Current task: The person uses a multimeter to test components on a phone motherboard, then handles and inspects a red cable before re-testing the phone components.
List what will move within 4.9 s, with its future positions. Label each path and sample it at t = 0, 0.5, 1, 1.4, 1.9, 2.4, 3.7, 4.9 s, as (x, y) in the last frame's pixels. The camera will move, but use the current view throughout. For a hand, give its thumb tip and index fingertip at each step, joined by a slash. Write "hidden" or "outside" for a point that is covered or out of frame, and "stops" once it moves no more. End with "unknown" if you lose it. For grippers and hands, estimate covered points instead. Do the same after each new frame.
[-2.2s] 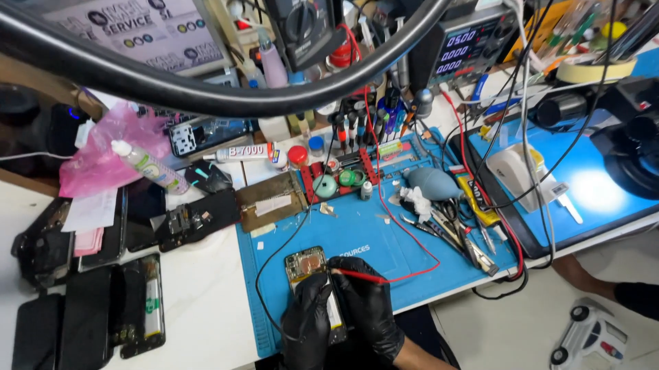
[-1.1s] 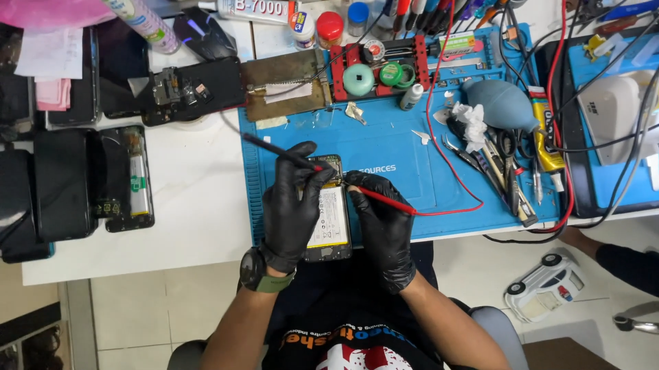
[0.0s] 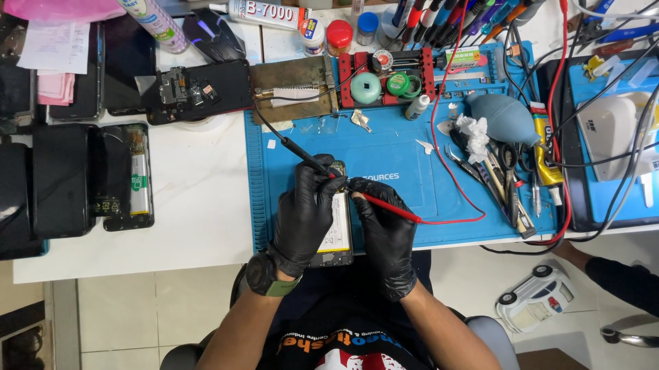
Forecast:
red multimeter probe: (389, 208) (389, 207) (390, 207) (389, 207) (386, 206) (382, 206) (386, 211) (596, 349)
black multimeter probe: (307, 157) (309, 157) (312, 157) (312, 159) (321, 185) (327, 207) (306, 239) (608, 325)
left hand: (340, 177)/(330, 159) (341, 177)/(331, 160) (342, 177)/(331, 161) (343, 176)/(332, 164) (345, 193)/(342, 179) (333, 218)/(331, 200) (333, 214)/(336, 196) (353, 237)/(296, 182)
right hand: (350, 192)/(356, 186) (350, 192)/(356, 185) (349, 193)/(356, 186) (349, 192)/(356, 184) (356, 195)/(356, 185) (353, 197)/(352, 190) (353, 202)/(351, 191) (597, 345)/(557, 321)

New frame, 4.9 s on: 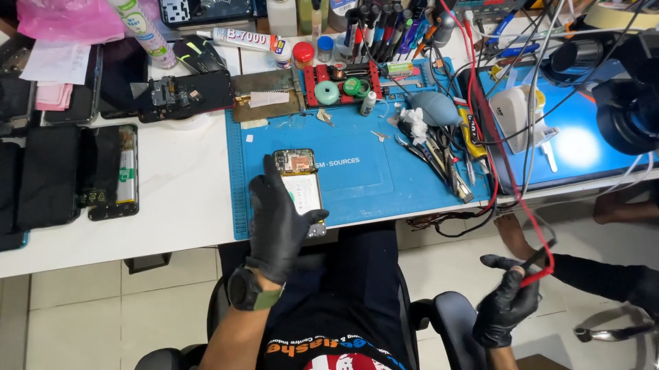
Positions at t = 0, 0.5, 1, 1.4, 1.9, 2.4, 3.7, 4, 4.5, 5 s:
opened smartphone with exposed battery: (301, 193) (334, 236) (328, 243) (329, 240) (331, 242) (330, 245) (304, 242) (305, 244) (309, 243) (312, 237)
left hand: (324, 213)/(271, 162) (346, 254)/(323, 221) (325, 264)/(309, 235) (329, 262)/(307, 227) (329, 264)/(311, 232) (331, 271)/(310, 238) (317, 238)/(293, 217) (314, 240)/(291, 216) (303, 234)/(292, 217) (307, 238)/(296, 222)
right hand: (528, 272)/(501, 266) (442, 252)/(450, 228) (359, 233)/(365, 214) (356, 230)/(358, 219) (359, 232)/(366, 220) (354, 230)/(360, 218) (336, 239)/(329, 223) (345, 235)/(336, 220) (346, 239)/(349, 214) (343, 233)/(346, 218)

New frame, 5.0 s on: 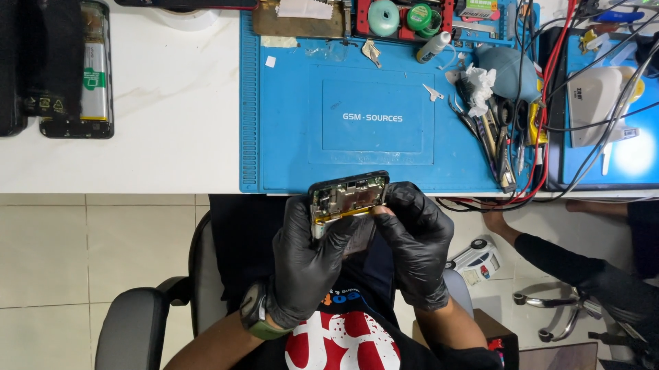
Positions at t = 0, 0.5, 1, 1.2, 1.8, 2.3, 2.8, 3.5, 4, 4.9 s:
opened smartphone with exposed battery: (347, 212) (346, 217) (345, 223) (348, 224) (349, 227) (351, 229) (355, 229) (366, 233) (372, 248) (373, 250)
left hand: (349, 220)/(334, 194) (363, 222)/(338, 187) (348, 220)/(338, 192) (350, 226)/(333, 192) (344, 237)/(330, 204) (349, 245)/(337, 216) (353, 245)/(339, 216) (351, 249)/(341, 222) (342, 256)/(342, 232) (345, 255)/(342, 232)
right hand: (378, 210)/(386, 194) (367, 220)/(389, 184) (388, 214)/(384, 194) (380, 217)/(387, 198) (368, 232)/(387, 197) (367, 224)/(373, 211) (367, 225)/(372, 208) (366, 232)/(371, 219) (372, 235)/(377, 217) (381, 236)/(388, 214)

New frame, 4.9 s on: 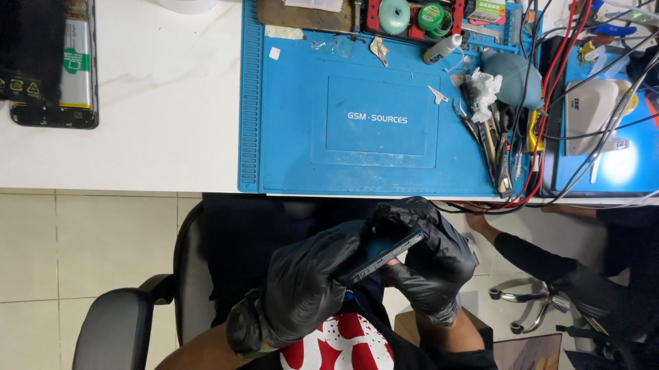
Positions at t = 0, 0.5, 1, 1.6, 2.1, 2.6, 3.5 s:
opened smartphone with exposed battery: (378, 255) (378, 251) (351, 234) (342, 180) (336, 174) stops
left hand: (350, 260)/(350, 238) (353, 263)/(353, 236) (352, 250)/(335, 222) (352, 170)/(331, 143) (343, 165)/(293, 90) (304, 145)/(273, 106) (299, 142)/(275, 107)
right hand: (387, 241)/(394, 218) (393, 243)/(404, 218) (380, 249)/(398, 208) (412, 190)/(417, 178) (613, 98)/(618, 82) outside outside

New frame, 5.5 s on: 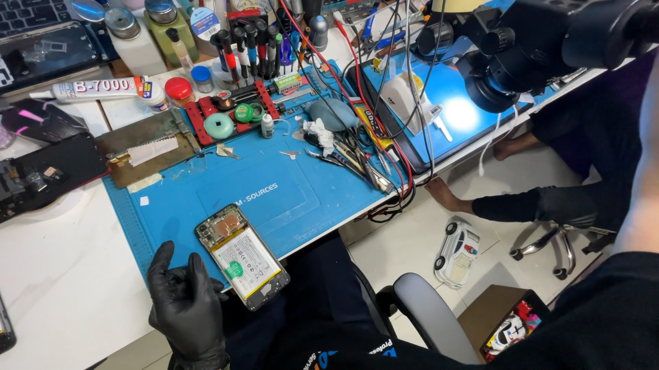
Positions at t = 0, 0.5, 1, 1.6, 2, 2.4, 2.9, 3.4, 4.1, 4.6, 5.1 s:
left hand: (194, 258)/(168, 244) (195, 258)/(172, 243) (193, 259)/(174, 247) (191, 260)/(175, 249) (195, 260)/(179, 249) (195, 259)/(176, 247) (195, 260)/(175, 246) (197, 257)/(176, 245) (198, 258)/(178, 247) (197, 256)/(177, 244) (200, 256)/(183, 243)

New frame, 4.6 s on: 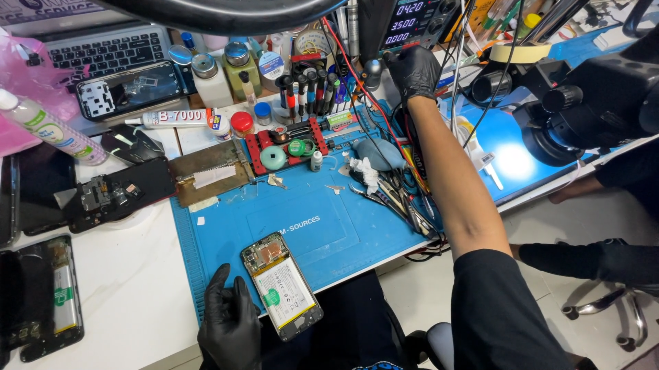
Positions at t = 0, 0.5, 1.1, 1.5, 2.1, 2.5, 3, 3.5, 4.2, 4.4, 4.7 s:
red multimeter probe: hidden hidden hidden hidden (466, 293) (479, 255) hidden hidden hidden hidden hidden
bundle of red and black power leads: (426, 251) (426, 251) (426, 251) (421, 256) (435, 248) (414, 250) (432, 281) (454, 304) (404, 298) (408, 298) (412, 304)
left hand: (241, 283)/(225, 270) (244, 284)/(231, 270) (242, 291)/(232, 280) (294, 359)/(292, 340) (439, 245)/(440, 239) (400, 255)/(394, 250) (424, 262)/(418, 271) (448, 357)/(455, 322) (404, 301)/(413, 307) (413, 302)/(422, 303) (418, 302)/(427, 299)
right hand: (384, 50)/(397, 68) (447, 84)/(443, 113) (425, 289)/(417, 274) (433, 250)/(431, 268) (463, 281)/(465, 290) (480, 272)/(502, 262) (421, 275)/(418, 278) (460, 267)/(443, 266) (428, 311)/(445, 308) (398, 333)/(414, 331) (399, 320)/(405, 319)

